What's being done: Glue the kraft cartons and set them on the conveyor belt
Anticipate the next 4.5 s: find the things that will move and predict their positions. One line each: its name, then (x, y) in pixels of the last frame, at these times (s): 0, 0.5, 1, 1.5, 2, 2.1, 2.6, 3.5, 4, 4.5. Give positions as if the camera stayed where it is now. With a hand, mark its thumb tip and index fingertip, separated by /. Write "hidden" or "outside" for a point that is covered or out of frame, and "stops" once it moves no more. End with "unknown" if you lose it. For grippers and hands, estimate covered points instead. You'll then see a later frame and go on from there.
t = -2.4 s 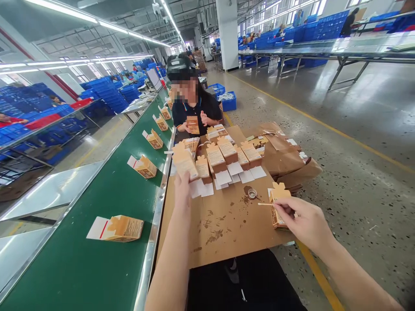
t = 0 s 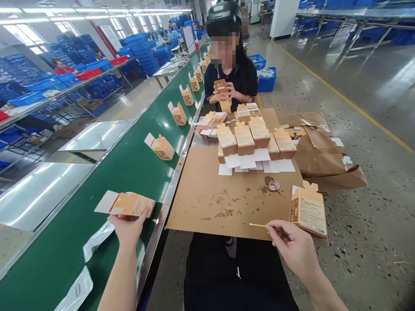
cotton glue swab: (258, 225) (283, 222) (306, 227) (276, 185) (251, 209) (240, 214) (241, 211) (257, 216) (273, 222) (280, 230)
kraft carton: (130, 205) (156, 170) stops
kraft carton: (226, 139) (226, 139) (223, 139) (212, 188) (216, 191) (217, 192) (221, 195) (124, 214) (129, 195) (129, 195)
left hand: (154, 203)/(123, 209) (171, 194)/(155, 191) (224, 140)/(219, 141) (211, 194)/(208, 187) (220, 202)/(209, 192) (220, 203)/(209, 192) (224, 209)/(212, 195) (149, 213)/(132, 213) (155, 210)/(139, 213) (226, 138)/(220, 140)
right hand: (267, 223)/(265, 231) (295, 226)/(291, 230) (318, 232)/(312, 234) (280, 183)/(278, 190) (261, 208)/(256, 212) (248, 214)/(243, 220) (249, 212)/(245, 218) (267, 217)/(265, 222) (283, 226)/(280, 229) (298, 237)/(291, 240)

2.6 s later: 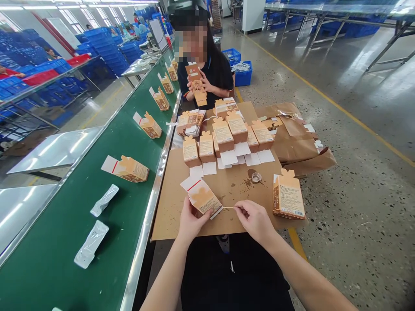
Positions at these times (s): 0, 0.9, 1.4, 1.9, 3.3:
cotton glue swab: (229, 207) (243, 210) (258, 213) (264, 220) (232, 211)
kraft carton: (203, 196) (94, 237) (88, 218) stops
kraft carton: hidden hidden (202, 131) (203, 137) (206, 194)
left hand: (212, 209)/(199, 196) (132, 227)/(113, 231) (137, 223)/(119, 230) (206, 137)/(201, 139) (215, 204)/(202, 192)
right hand: (237, 207)/(234, 214) (252, 210)/(252, 215) (267, 215)/(265, 219) (280, 223)/(275, 228) (237, 209)/(234, 217)

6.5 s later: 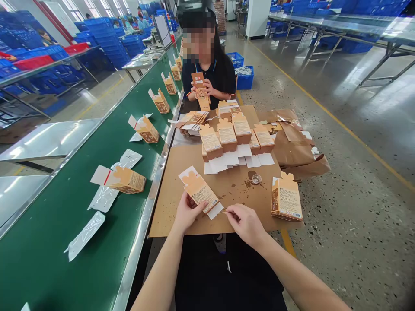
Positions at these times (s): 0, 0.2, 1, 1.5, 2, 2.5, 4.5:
cotton glue swab: (223, 213) (224, 210) (239, 216) (231, 216) (247, 218) (262, 192) (241, 216)
kraft carton: (200, 191) (201, 191) (145, 211) (97, 228) (134, 153) stops
kraft carton: hidden hidden (190, 154) (190, 154) (190, 154) hidden (139, 210)
right hand: (228, 211)/(226, 218) (228, 208)/(225, 215) (247, 214)/(246, 222) (238, 214)/(239, 221) (255, 216)/(254, 222) (270, 193)/(266, 198) (248, 214)/(247, 222)

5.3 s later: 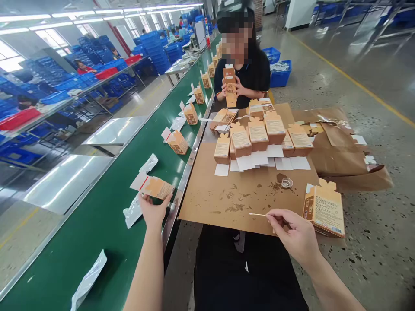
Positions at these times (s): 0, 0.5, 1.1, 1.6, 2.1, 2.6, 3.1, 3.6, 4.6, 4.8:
cotton glue swab: (259, 214) (279, 224) (301, 197) (289, 182) (249, 213) (270, 216) (277, 220) (270, 214) (301, 196) (290, 181)
kraft carton: (156, 187) (197, 120) stops
kraft carton: (240, 139) (240, 139) (213, 152) (232, 185) (232, 186) (237, 199) (204, 193) (148, 197) (160, 177) (160, 177)
kraft carton: (222, 148) (222, 148) (222, 148) (222, 148) (222, 148) (222, 148) (222, 148) (222, 148) (216, 171) (214, 178)
left hand: (170, 194)/(143, 190) (217, 149)/(213, 148) (218, 158)/(212, 152) (236, 195)/(226, 185) (237, 198)/(222, 188) (243, 214)/(228, 196) (210, 200)/(196, 194) (164, 202)/(142, 203) unknown
right hand: (268, 215)/(265, 221) (295, 226)/(290, 233) (316, 200)/(310, 205) (294, 182)/(291, 188) (254, 215)/(251, 221) (279, 217)/(275, 224) (289, 221)/(284, 229) (282, 215)/(280, 222) (313, 197)/(307, 202) (297, 183)/(293, 188)

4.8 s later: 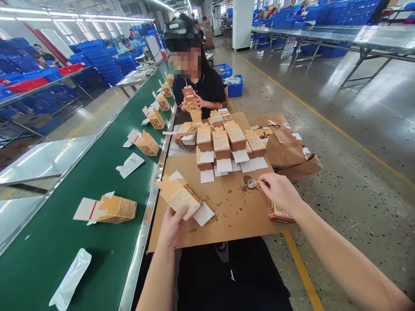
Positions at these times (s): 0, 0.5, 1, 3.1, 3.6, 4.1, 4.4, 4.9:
cotton glue swab: (255, 181) (247, 190) (224, 215) (248, 224) (274, 223) (260, 182) (255, 182) (234, 210)
kraft carton: (182, 197) (199, 199) (199, 199) (134, 170) stops
kraft carton: hidden hidden (180, 116) (180, 116) (186, 154) (174, 204) (174, 203) (199, 198)
left hand: (187, 203)/(183, 196) (209, 208)/(197, 198) (211, 210)/(196, 199) (172, 170)/(169, 167) (183, 161)/(177, 158) (172, 209)/(165, 201) (185, 205)/(167, 193) (207, 202)/(193, 196)
right hand: (260, 182)/(259, 187) (253, 190)/(251, 195) (227, 214)/(226, 221) (258, 223)/(257, 230) (286, 227)/(283, 231) (266, 182)/(264, 188) (258, 179)/(258, 186) (241, 208)/(239, 212)

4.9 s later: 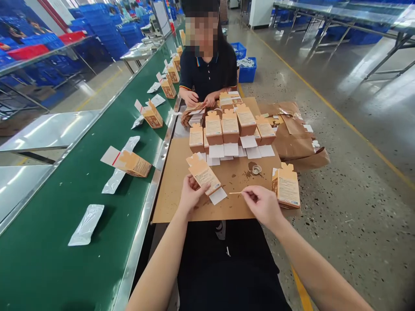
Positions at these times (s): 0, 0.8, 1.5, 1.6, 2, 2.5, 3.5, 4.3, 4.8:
cotton glue swab: (236, 193) (242, 198) (249, 205) (247, 205) (260, 206) (265, 207) (259, 169) (232, 199) (244, 205)
kraft carton: (204, 175) (214, 186) (117, 210) (104, 218) (136, 147) stops
kraft carton: hidden hidden hidden hidden (197, 84) (195, 119) (200, 182) (204, 184) (208, 194)
left hand: (210, 183)/(196, 176) (218, 199)/(203, 186) (142, 211)/(110, 219) (132, 214)/(98, 225) (139, 218)/(111, 224) (205, 122)/(201, 120) (206, 188)/(197, 181) (214, 198)/(198, 186) (215, 204)/(199, 196)
right hand: (244, 191)/(241, 195) (249, 198)/(246, 204) (258, 205)/(256, 210) (255, 203)/(254, 209) (269, 205)/(267, 211) (278, 210)/(273, 213) (263, 167)/(263, 173) (238, 198)/(237, 204) (251, 203)/(249, 211)

